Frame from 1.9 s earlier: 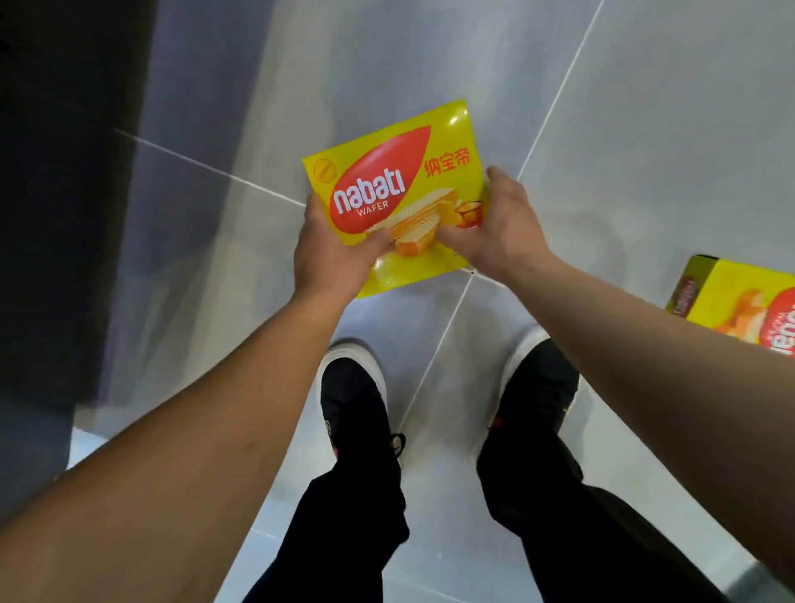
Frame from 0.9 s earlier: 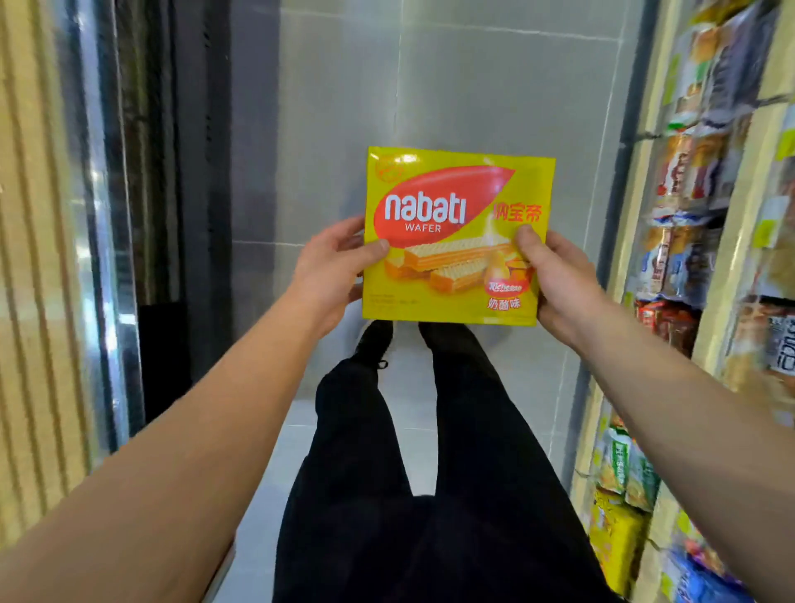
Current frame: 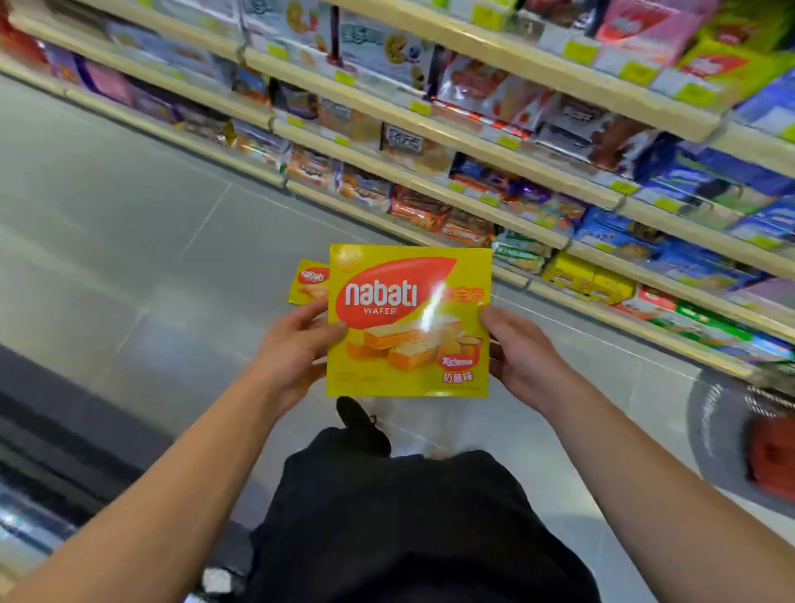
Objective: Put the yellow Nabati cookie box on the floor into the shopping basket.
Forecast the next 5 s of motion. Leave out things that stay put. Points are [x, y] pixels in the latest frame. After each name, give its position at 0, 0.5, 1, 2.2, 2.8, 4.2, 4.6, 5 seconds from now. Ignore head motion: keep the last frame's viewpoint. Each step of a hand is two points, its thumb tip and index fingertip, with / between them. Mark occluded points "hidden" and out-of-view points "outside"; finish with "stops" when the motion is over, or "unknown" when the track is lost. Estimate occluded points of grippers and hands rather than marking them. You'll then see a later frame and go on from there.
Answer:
yellow Nabati wafer box: [409, 321] [717, 440] outside outside outside outside outside hidden
left hand: [347, 326]/[346, 303] [660, 405]/[659, 379] outside outside outside outside outside outside
right hand: [478, 310]/[462, 314] [776, 479]/[770, 454] outside outside outside outside outside outside

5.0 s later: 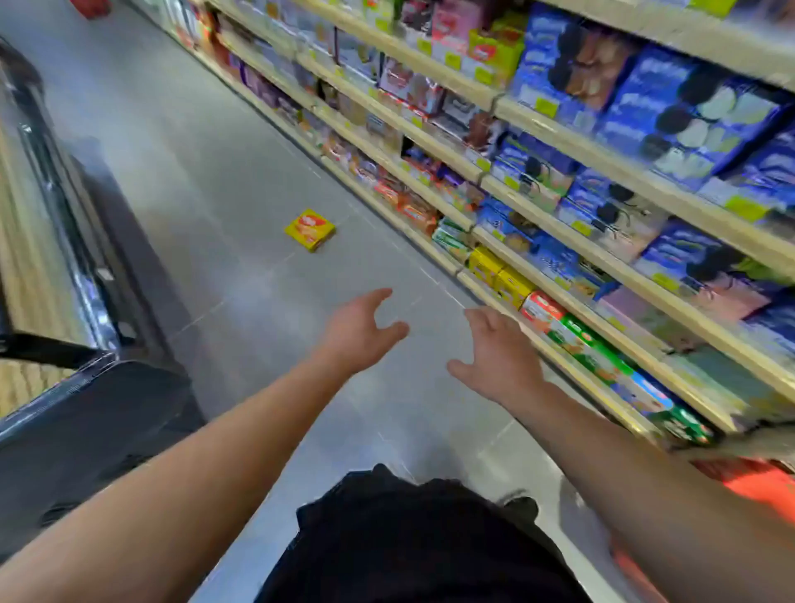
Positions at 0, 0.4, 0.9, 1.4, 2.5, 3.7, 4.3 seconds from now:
yellow Nabati wafer box: [311, 229] [311, 229] [311, 229] [311, 229] [304, 235] [242, 121] [296, 130]
left hand: [404, 326]/[388, 290] [218, 282]/[195, 259] [184, 189]/[164, 186] [183, 137]/[172, 140] [290, 231]/[286, 236] [204, 94]/[203, 101] [251, 80]/[262, 82]
right hand: [446, 363]/[467, 311] [283, 301]/[291, 255] [244, 196]/[248, 169] [224, 140]/[228, 127] [307, 224]/[315, 219] [231, 90]/[232, 86] [300, 106]/[318, 120]

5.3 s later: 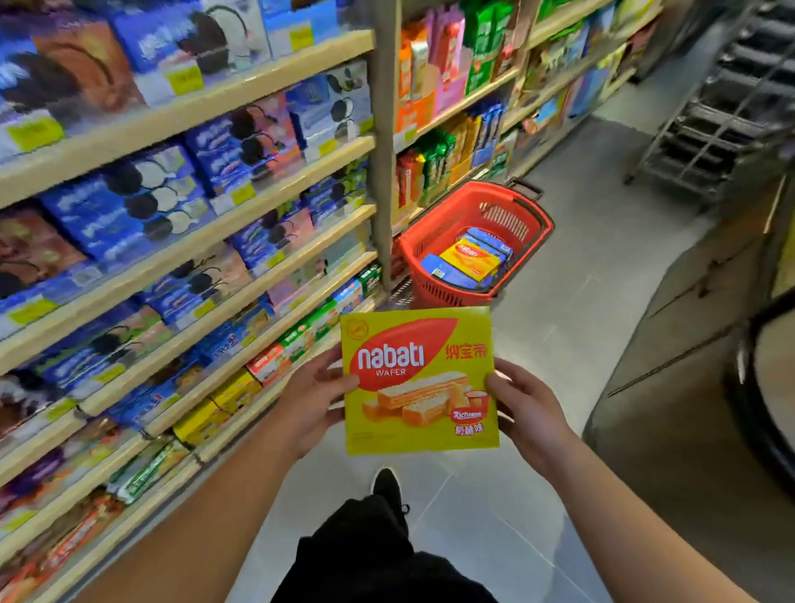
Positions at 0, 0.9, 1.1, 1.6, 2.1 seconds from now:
yellow Nabati wafer box: [420, 380] [552, 209] [534, 191] [515, 194] [481, 238]
left hand: [362, 378]/[358, 349] [517, 204]/[510, 201] [505, 190]/[503, 186] [492, 201]/[490, 199] [468, 250]/[466, 252]
right hand: [488, 377]/[479, 361] [585, 213]/[579, 206] [563, 196]/[556, 191] [538, 196]/[532, 197] [495, 233]/[492, 239]

